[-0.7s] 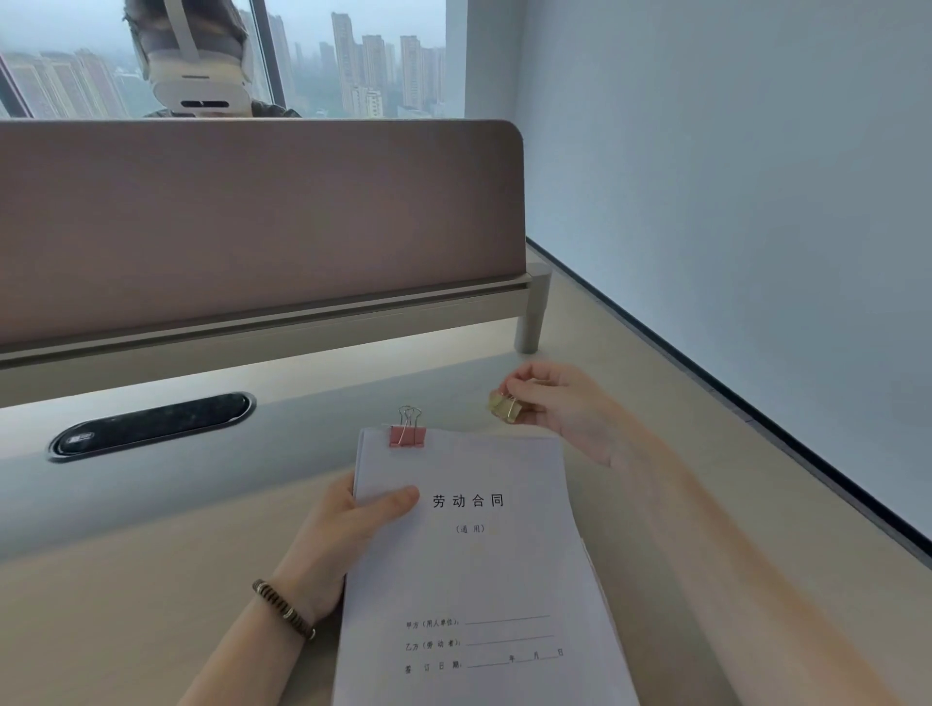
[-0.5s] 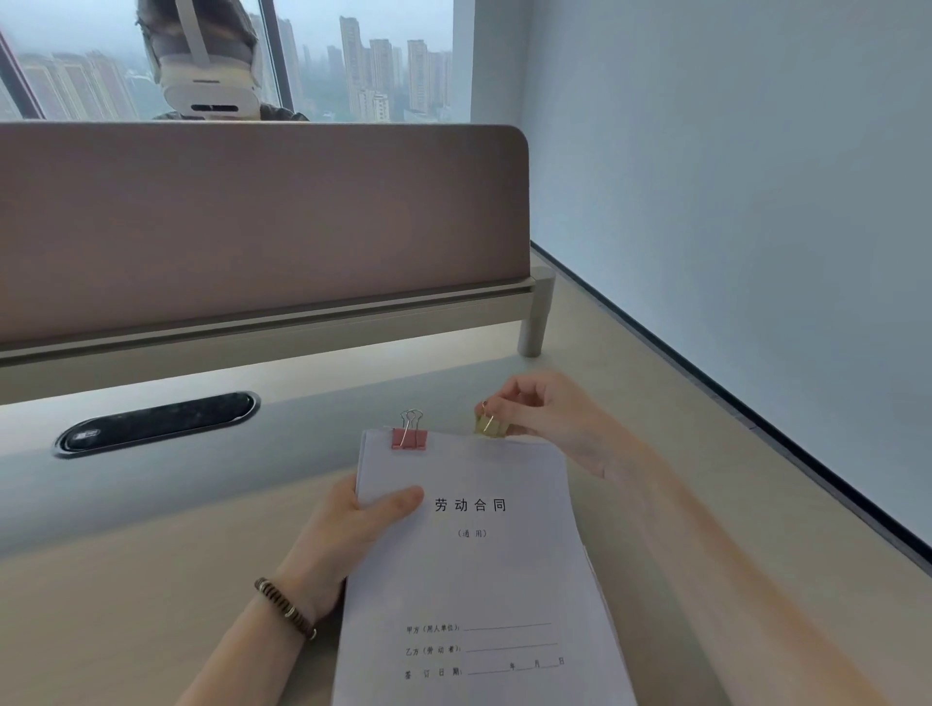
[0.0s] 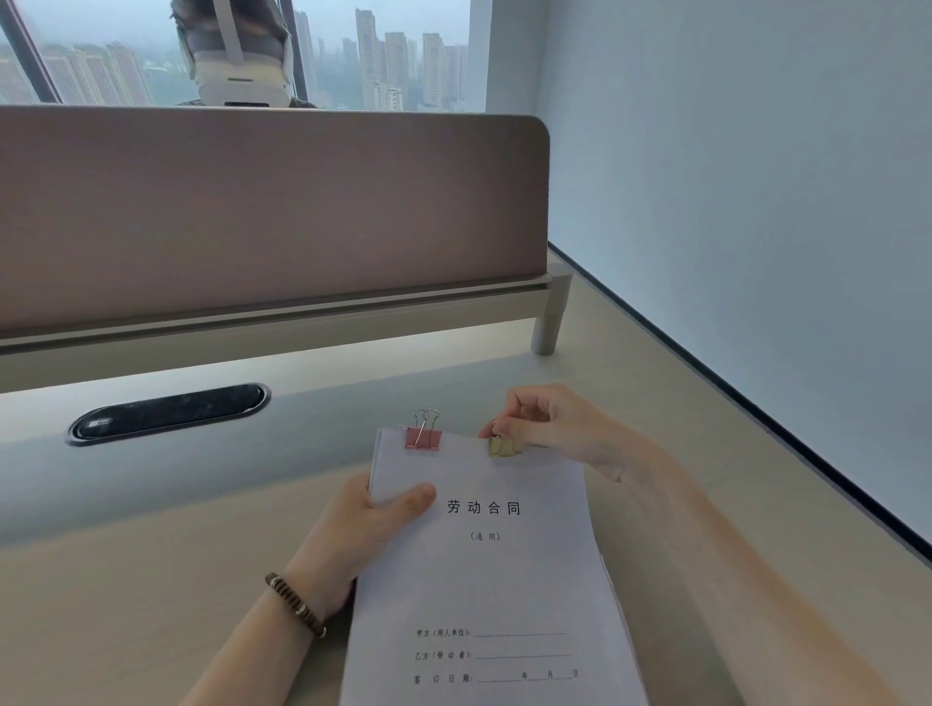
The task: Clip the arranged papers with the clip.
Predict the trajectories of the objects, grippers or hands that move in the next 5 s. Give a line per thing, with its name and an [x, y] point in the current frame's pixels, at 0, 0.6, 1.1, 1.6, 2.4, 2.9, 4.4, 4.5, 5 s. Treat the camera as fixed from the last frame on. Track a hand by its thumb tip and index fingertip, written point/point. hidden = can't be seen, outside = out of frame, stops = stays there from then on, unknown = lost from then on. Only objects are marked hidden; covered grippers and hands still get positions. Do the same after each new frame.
stack of white contract papers with pink clip: [488, 584] [488, 585] [489, 587] [487, 588] [482, 607] [483, 608] [478, 599] [478, 601] [491, 578]
yellow binder clip: [504, 445] [513, 440] [500, 438] [487, 433] [494, 449] [495, 448] [548, 465] [550, 468] [548, 434]
right hand: [495, 428]/[507, 440] [511, 432]/[512, 438] [506, 430]/[514, 438] [488, 428]/[500, 438] [491, 432]/[516, 443] [489, 429]/[512, 445] [530, 439]/[554, 464] [531, 435]/[551, 463] [573, 495]/[556, 497]

